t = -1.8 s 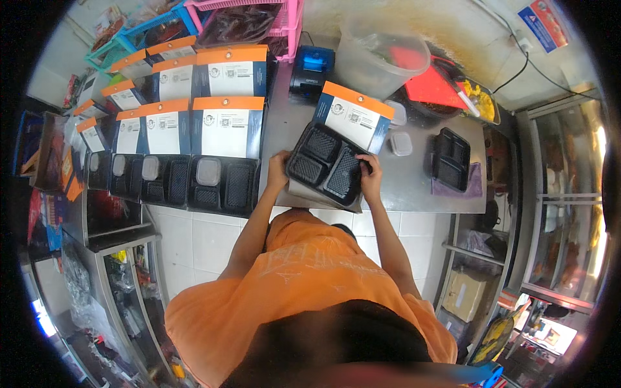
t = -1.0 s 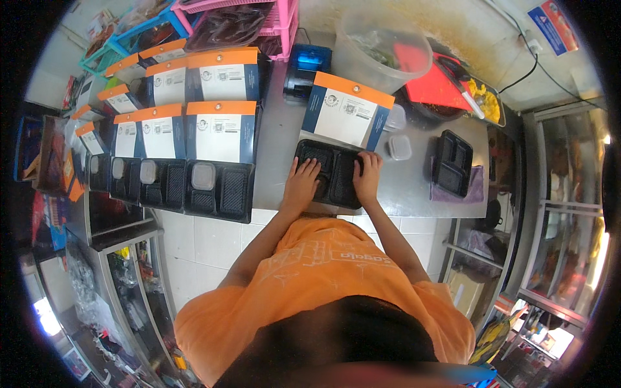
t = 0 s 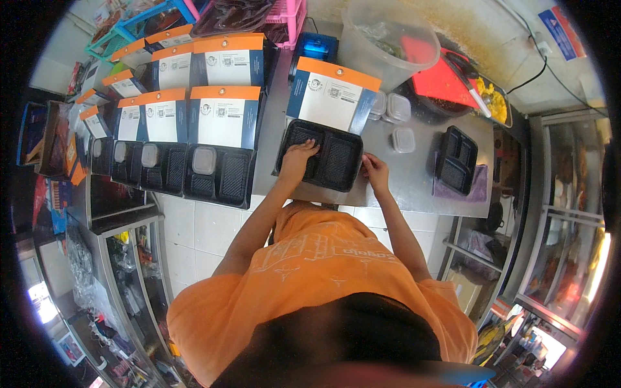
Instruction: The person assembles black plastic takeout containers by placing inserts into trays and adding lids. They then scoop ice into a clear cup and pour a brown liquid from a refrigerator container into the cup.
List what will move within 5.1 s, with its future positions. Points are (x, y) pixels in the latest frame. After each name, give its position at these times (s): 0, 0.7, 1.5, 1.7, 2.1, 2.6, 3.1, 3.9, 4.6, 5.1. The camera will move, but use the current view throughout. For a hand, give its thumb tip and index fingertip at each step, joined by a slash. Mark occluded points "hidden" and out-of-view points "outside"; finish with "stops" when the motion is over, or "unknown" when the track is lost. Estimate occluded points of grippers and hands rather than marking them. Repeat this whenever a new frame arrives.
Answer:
black compartment tray: (321, 155) (325, 154) (328, 155) (332, 153) (331, 155) (328, 165) (324, 163) (310, 115) stops
orange and blue cardboard box: (332, 101) (329, 99) (333, 100) (330, 100) (329, 100) (332, 107) (321, 103) (316, 64) stops
small lidded sauce cup: (404, 140) (404, 140) (404, 140) (404, 140) (404, 134) (303, 149) (305, 146) (293, 95) stops
left hand: (307, 155)/(317, 145) (317, 156)/(320, 143) (323, 158)/(323, 143) (326, 159)/(324, 142) (322, 150)/(319, 135) (290, 153)/(287, 140) (310, 167)/(308, 144) (295, 118)/(302, 95) (266, 217)/(273, 208) (289, 228)/(296, 220)
right hand: (361, 158)/(361, 154) (367, 176)/(375, 160) (354, 201)/(339, 193) (322, 197)/(309, 193) (393, 138)/(415, 128) (308, 165)/(299, 131) (330, 94)/(334, 70) (339, 92)/(334, 78) (438, 154)/(444, 153) (439, 153)/(442, 155)

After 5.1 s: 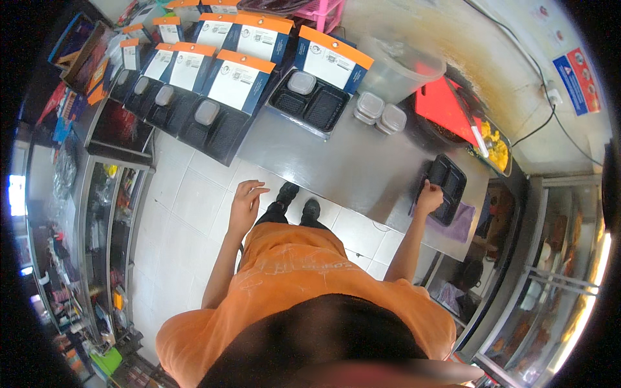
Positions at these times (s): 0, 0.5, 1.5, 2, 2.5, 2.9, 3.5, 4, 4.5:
black compartment tray: (445, 188) (449, 186) (443, 191) (444, 185) (161, 199) (136, 187) (92, 130) (107, 82) (106, 69)
orange and blue cardboard box: hidden hidden hidden hidden hidden hidden (73, 78) (93, 75) (102, 88)
left hand: (257, 197)/(267, 190) (253, 209)/(262, 201) (225, 199)/(231, 191) (249, 196)/(257, 188) (139, 196)/(139, 174) (119, 181)/(123, 164) (94, 143)/(84, 139) (106, 93)/(107, 93) (131, 55)/(130, 55)
right hand: (428, 181)/(431, 184) (443, 187)/(443, 189) (437, 191)/(437, 197) (463, 187)/(467, 189) (195, 195)/(199, 190) (163, 176)/(171, 177) (117, 140)/(124, 128) (126, 93)/(135, 83) (112, 88)/(124, 82)

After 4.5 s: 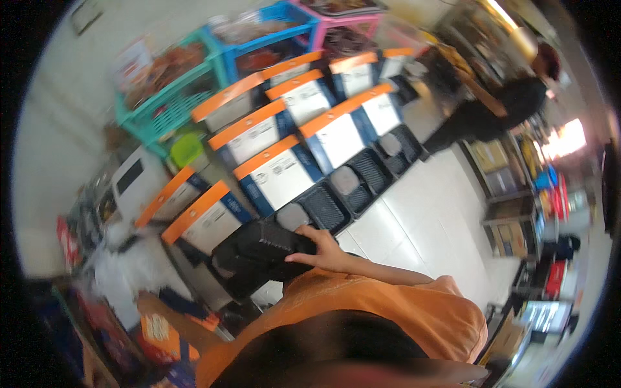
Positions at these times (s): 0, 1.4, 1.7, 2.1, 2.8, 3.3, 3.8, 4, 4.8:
black compartment tray: (272, 249) hidden (506, 169) (501, 131) hidden hidden (474, 84) (465, 92) (456, 93)
orange and blue cardboard box: (165, 335) (510, 221) (508, 165) (498, 137) (471, 104) (470, 93) (463, 86) (452, 86) (451, 79)
left hand: (138, 270)/(134, 273) (476, 216)/(478, 212) (471, 149)/(468, 141) (453, 131)/(449, 130) (446, 114)/(433, 112) (450, 99)/(441, 91) (452, 110)/(438, 108) (434, 110)/(424, 106) (432, 100)/(424, 97)
right hand: (289, 260)/(291, 235) (484, 224)/(479, 224) (498, 188)/(494, 190) (500, 159)/(495, 159) (471, 113)/(470, 115) (472, 107)/(470, 107) (470, 106)/(469, 106) (464, 115)/(463, 114) (467, 122)/(469, 118)

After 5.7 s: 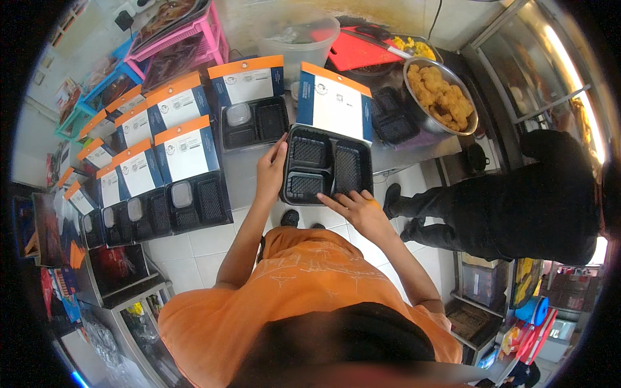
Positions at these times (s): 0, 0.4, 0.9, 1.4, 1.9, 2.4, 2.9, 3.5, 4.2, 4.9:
black compartment tray: (328, 167) (321, 173) (328, 181) (324, 193) (320, 204) (317, 204) (323, 207) (315, 200) (268, 173) (271, 178)
orange and blue cardboard box: (336, 107) (336, 111) (337, 105) (340, 123) (344, 138) (347, 143) (353, 149) (331, 140) (260, 126) (262, 127)
left hand: (285, 144)/(287, 137) (285, 154)/(281, 138) (281, 160)/(279, 147) (274, 166)/(282, 162) (281, 183)/(280, 178) (284, 179)/(283, 177) (289, 179)/(288, 176) (280, 184)/(278, 176) (235, 170)/(227, 161) (285, 209)/(283, 191)
right hand: (347, 211)/(320, 195) (340, 214)/(320, 202) (365, 161)/(371, 150) (359, 175)/(370, 169) (372, 180)/(371, 172) (372, 199)/(367, 183) (371, 206)/(378, 174) (353, 216)/(366, 187) (300, 168)/(303, 161) (340, 104)/(337, 82)

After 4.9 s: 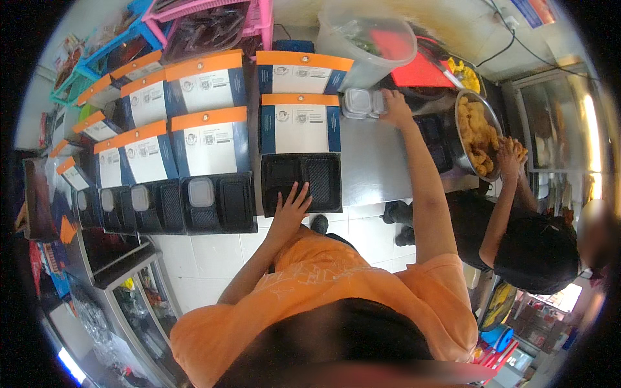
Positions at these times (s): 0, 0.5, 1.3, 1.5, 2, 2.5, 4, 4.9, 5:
orange and blue cardboard box: (301, 126) (301, 126) (311, 141) (302, 128) (300, 122) stops
small lidded sauce cup: (380, 101) (288, 166) (283, 170) stops
small sauce cup with reddish contents: hidden (378, 106) (378, 106) (378, 106) (372, 106) (384, 93) stops
black compartment tray: (434, 142) (434, 142) (434, 142) (434, 142) (434, 142) (433, 144) (211, 278) (185, 354) (179, 354)
left hand: (309, 217)/(310, 197) (308, 219)/(311, 201) (311, 221)/(312, 207) (307, 216)/(309, 202) (324, 186)/(324, 173) (364, 175)/(363, 167) (197, 272)/(196, 266) (188, 336)/(185, 334) (182, 336)/(178, 333)
right hand: (384, 116)/(386, 92) (296, 183)/(292, 149) (341, 155)/(343, 146) (338, 144)/(337, 130) (373, 116)/(373, 99) (403, 142)/(405, 141) (258, 285)/(252, 283) (72, 220)/(66, 214) (73, 218)/(67, 211)

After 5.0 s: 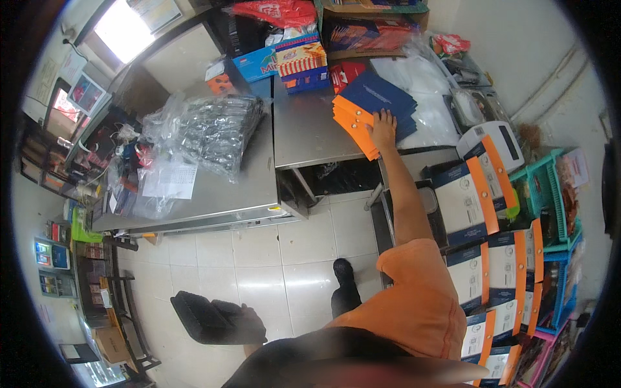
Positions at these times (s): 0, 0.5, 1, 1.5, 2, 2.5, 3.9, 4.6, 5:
black compartment tray: (217, 319) (233, 299) (239, 351) outside outside outside outside outside outside
orange and blue cardboard box: (375, 109) (371, 113) (268, 298) (322, 355) outside outside outside outside outside
left hand: (236, 307)/(241, 308) (239, 297)/(244, 292) (240, 327)/(246, 322) (282, 366)/(290, 364) outside outside outside outside outside
right hand: (367, 121)/(376, 109) (371, 125)/(375, 113) (301, 304)/(298, 293) (322, 370)/(324, 371) outside outside outside outside outside

